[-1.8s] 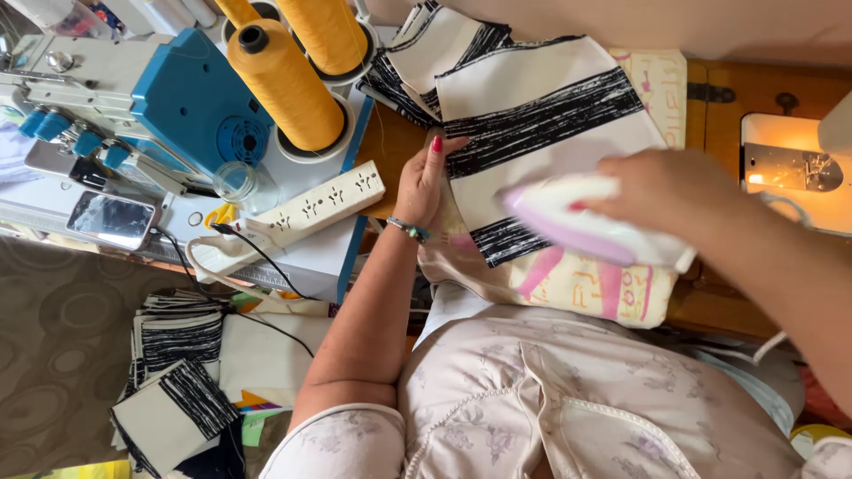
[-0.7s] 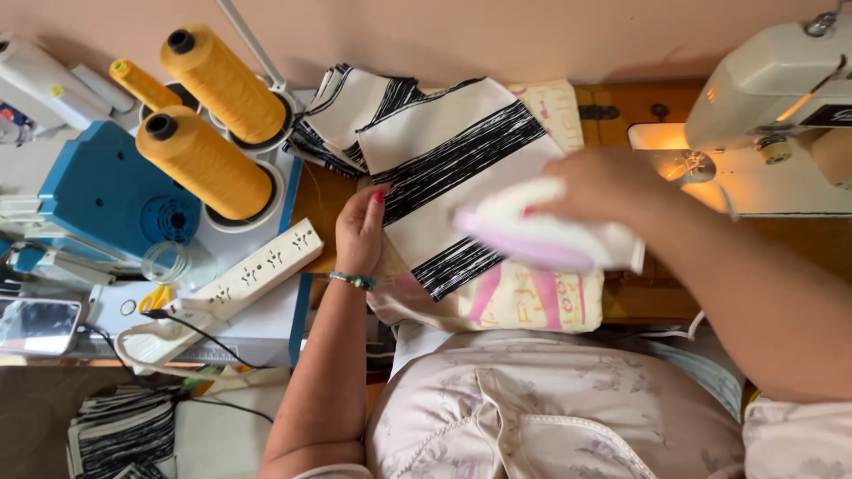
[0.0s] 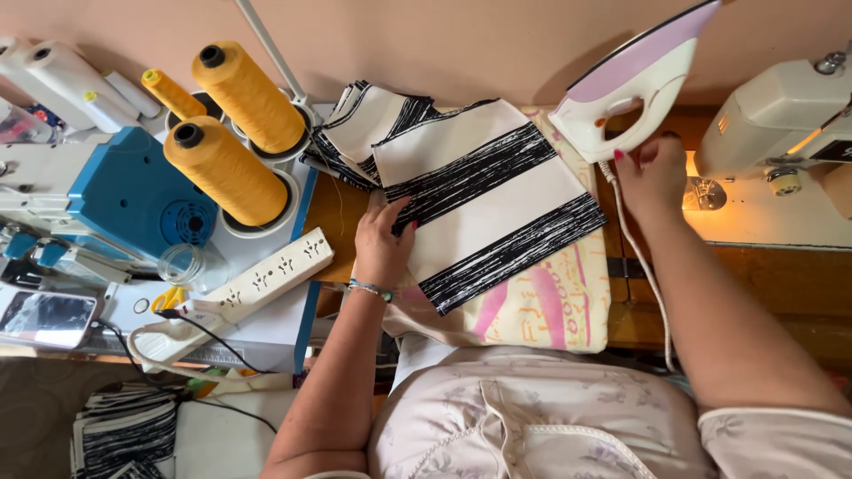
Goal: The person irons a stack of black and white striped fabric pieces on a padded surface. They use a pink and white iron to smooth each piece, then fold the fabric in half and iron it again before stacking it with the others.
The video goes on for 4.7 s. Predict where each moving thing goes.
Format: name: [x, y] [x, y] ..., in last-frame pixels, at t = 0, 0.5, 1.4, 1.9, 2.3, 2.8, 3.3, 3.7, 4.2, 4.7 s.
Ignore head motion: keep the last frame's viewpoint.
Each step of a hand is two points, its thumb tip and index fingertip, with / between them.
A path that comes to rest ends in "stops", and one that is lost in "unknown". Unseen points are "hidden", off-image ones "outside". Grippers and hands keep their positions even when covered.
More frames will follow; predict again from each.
pink and white iron: [631, 87] [623, 79] [571, 84] stops
black and white striped fabric piece: [485, 202] [485, 202] [486, 200] [484, 202] [502, 196] [501, 234] [504, 238] [501, 248] [502, 244] [506, 241]
left hand: [414, 224]/[410, 194] [412, 227]/[409, 205] [413, 227]/[410, 196] [409, 229]/[407, 200] [402, 203]/[392, 163] [403, 274]/[408, 262] [413, 226]/[405, 206] [407, 246]/[412, 229] [403, 238]/[407, 214] [503, 246]/[496, 215]
right hand: [617, 154]/[647, 150] [620, 121]/[652, 99] [578, 147]/[585, 148] [540, 162]/[533, 128] [603, 132]/[597, 117] [608, 281]/[596, 272] [587, 215]/[581, 198] [591, 248]/[583, 229] [593, 238]/[589, 213] [572, 207]/[567, 183]

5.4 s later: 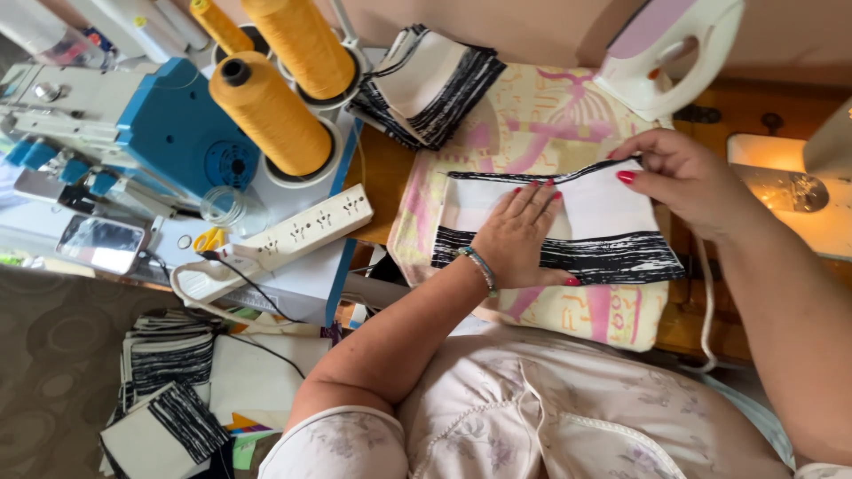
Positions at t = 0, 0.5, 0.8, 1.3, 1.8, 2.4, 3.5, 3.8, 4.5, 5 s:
pink and white iron: [666, 53] [666, 53] [666, 53] [666, 53] [666, 53] [666, 53] [666, 53] [666, 53] [666, 53] [674, 30]
black and white striped fabric piece: [562, 226] [498, 231] [490, 231] [487, 228] [494, 221] [494, 221] [499, 217] [507, 221] [562, 187] [554, 193]
left hand: [569, 284]/[560, 195] [546, 303]/[528, 273] [512, 331]/[526, 301] [516, 336]/[532, 308] [471, 213]/[478, 181] [470, 215]/[477, 186] [502, 186]/[492, 155] [527, 188]/[509, 159] [512, 179]/[508, 151] [497, 183]/[501, 139]
right hand: [626, 180]/[620, 152] [463, 189]/[462, 173] [447, 190]/[450, 179] [443, 183]/[452, 154] [488, 210]/[486, 185] [505, 266]/[493, 243] [524, 203]/[533, 189] [545, 196]/[551, 165] [644, 146]/[651, 133] [696, 38]/[711, 34]

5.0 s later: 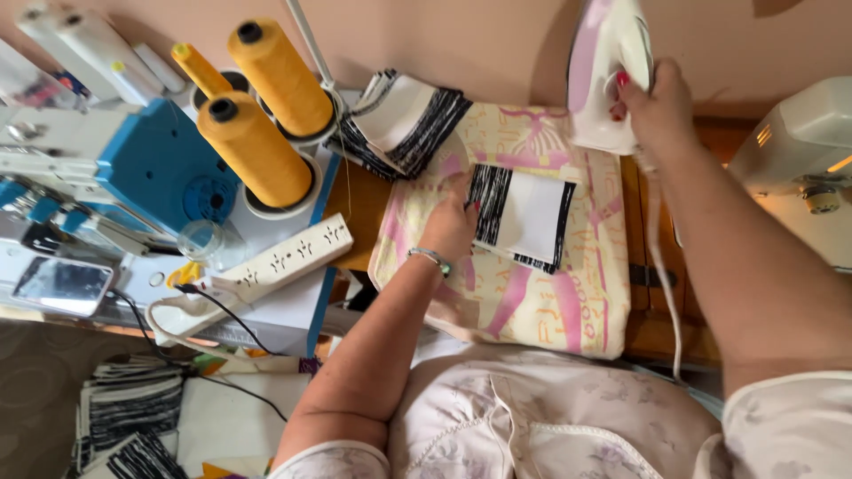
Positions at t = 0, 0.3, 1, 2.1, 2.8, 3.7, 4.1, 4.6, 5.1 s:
pink and white iron: [608, 75] [586, 195] [601, 194] [597, 211] [541, 184] [573, 227] [568, 227] [552, 211] [543, 200]
left hand: [468, 208]/[470, 168] [512, 241]/[521, 227] [525, 261]/[542, 254] [526, 268]/[541, 259] [525, 303]/[538, 261] [523, 306]/[540, 264] stops
right hand: [627, 81]/[638, 78] [582, 163]/[612, 163] [590, 163]/[609, 154] [582, 179]/[610, 183] [525, 147]/[553, 142] [553, 201]/[585, 197] [554, 196]/[583, 188] [537, 184]/[565, 171] [521, 181]/[538, 159]

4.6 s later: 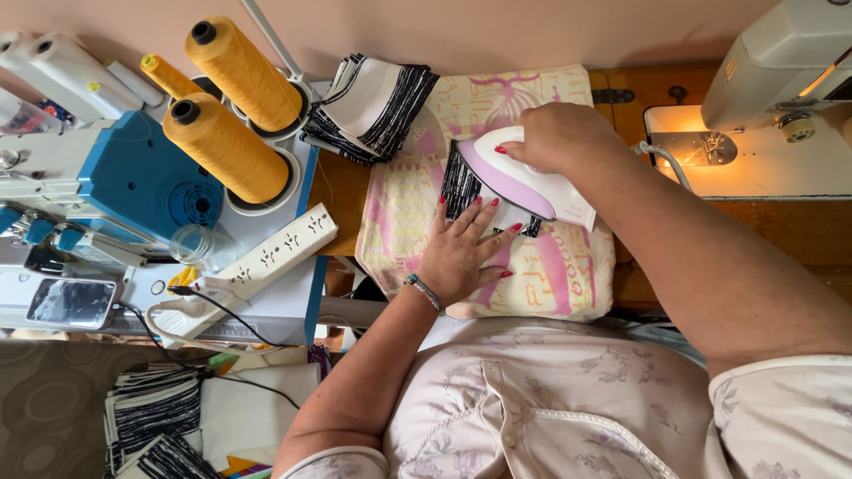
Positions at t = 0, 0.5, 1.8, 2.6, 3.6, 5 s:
pink and white iron: [526, 174] [517, 165] [470, 181] [542, 199] [492, 188] [525, 195]
left hand: [508, 272]/[519, 228] [506, 278]/[518, 231] [510, 275]/[503, 228] [508, 275]/[502, 232] stops
right hand: [505, 148]/[534, 132] [489, 148]/[506, 123] [444, 178]/[474, 155] [528, 192]/[541, 169] [474, 184]/[493, 158] [512, 186]/[525, 166]

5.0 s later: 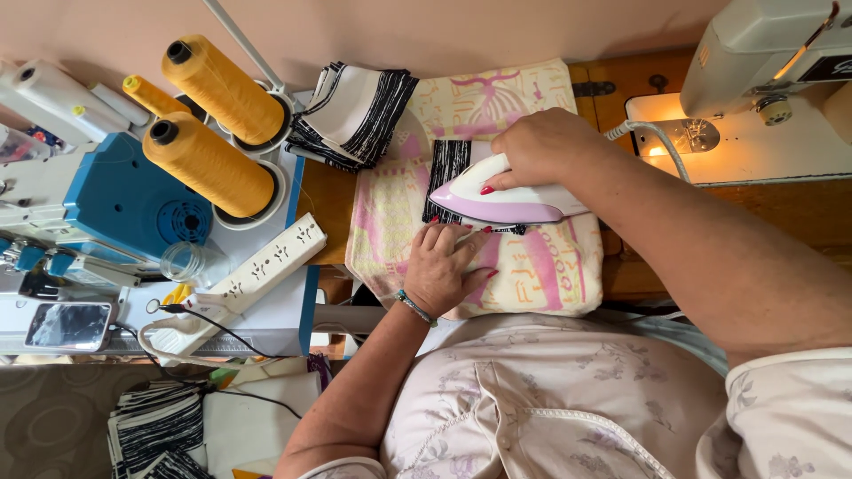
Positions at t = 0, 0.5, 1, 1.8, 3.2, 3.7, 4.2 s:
pink and white iron: [509, 193] [509, 193] [504, 190] [484, 141] [522, 146] [512, 89] [544, 54]
right hand: [494, 185]/[507, 164] [494, 185]/[509, 164] [485, 183]/[503, 158] [453, 134]/[493, 110] [494, 136]/[519, 106] [497, 68]/[541, 55] [555, 109]/[570, 88]

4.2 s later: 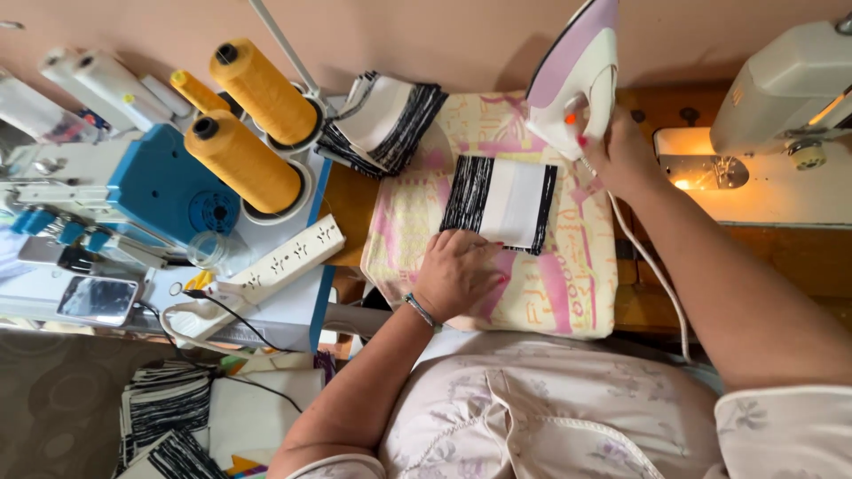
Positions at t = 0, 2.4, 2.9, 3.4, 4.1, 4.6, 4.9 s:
pink and white iron: [575, 80] hidden hidden hidden [555, 96] stops
black and white striped fabric piece: [180, 462] [163, 477] outside [278, 422] [520, 272] stops
left hand: [505, 278]/[499, 246] [189, 455]/[148, 454] [155, 467]/[149, 472] [263, 419]/[263, 392] [479, 252]/[474, 225] [482, 254]/[475, 229] [487, 268]/[477, 263]

